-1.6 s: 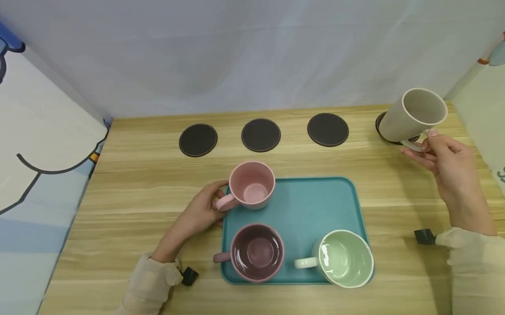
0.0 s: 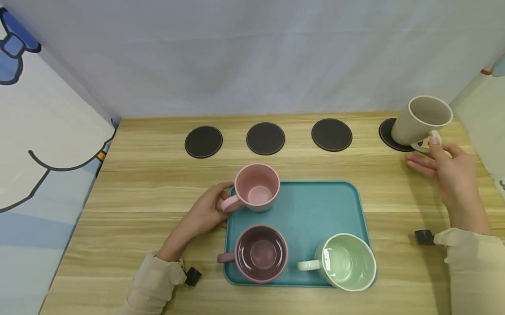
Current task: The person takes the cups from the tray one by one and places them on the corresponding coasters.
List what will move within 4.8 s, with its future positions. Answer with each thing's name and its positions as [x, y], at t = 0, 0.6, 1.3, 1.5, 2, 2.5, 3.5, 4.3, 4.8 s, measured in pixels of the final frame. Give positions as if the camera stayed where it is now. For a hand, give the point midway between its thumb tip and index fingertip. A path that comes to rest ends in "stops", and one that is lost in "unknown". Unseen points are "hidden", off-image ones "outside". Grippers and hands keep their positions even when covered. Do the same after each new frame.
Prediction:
pink mug: [256, 187] [256, 187] [256, 187] [256, 187] [256, 187] [259, 187] [269, 153] [320, 109] [340, 114]
left hand: [233, 195] [233, 196] [228, 195] [227, 196] [233, 202] [237, 208] [255, 179] [311, 136] [330, 138]
right hand: [412, 140] [387, 155] [345, 183] stops

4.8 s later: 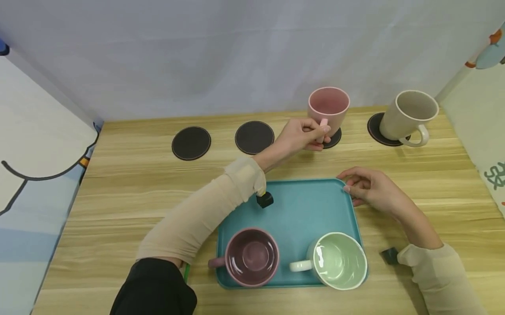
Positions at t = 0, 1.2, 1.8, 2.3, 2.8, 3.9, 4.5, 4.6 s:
left hand: [319, 135] [328, 139] [329, 139] [315, 140] [293, 164] [237, 217] [211, 254] [211, 259]

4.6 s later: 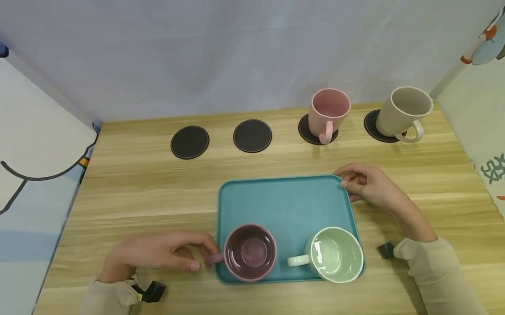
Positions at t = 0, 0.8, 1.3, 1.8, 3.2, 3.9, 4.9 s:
dark purple mug: [250, 253] [250, 251] [250, 251] [251, 226] [250, 129] [249, 120] [248, 120]
left hand: [210, 256] [219, 259] [219, 258] [216, 239] [240, 153] [244, 140] [248, 140]

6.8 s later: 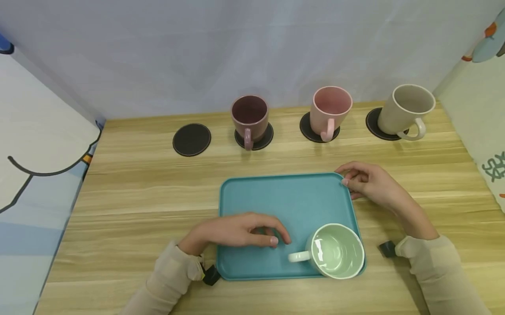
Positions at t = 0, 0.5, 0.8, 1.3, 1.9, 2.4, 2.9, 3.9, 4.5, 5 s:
light green mug: [336, 250] [336, 250] [336, 250] [337, 251] [339, 251] [336, 242] [305, 211] [230, 164] [187, 127] [173, 121]
left hand: [279, 237] [285, 250] [289, 258] [294, 260] [297, 257] [296, 249] [267, 230] [203, 195] [172, 160] [167, 148]

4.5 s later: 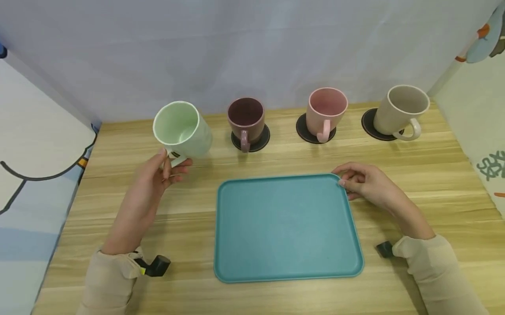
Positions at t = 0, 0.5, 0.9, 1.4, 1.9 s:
light green mug: [182, 130] [169, 124] [173, 127] [177, 129] [180, 129]
left hand: [168, 164] [162, 151] [168, 150] [173, 150] [175, 150]

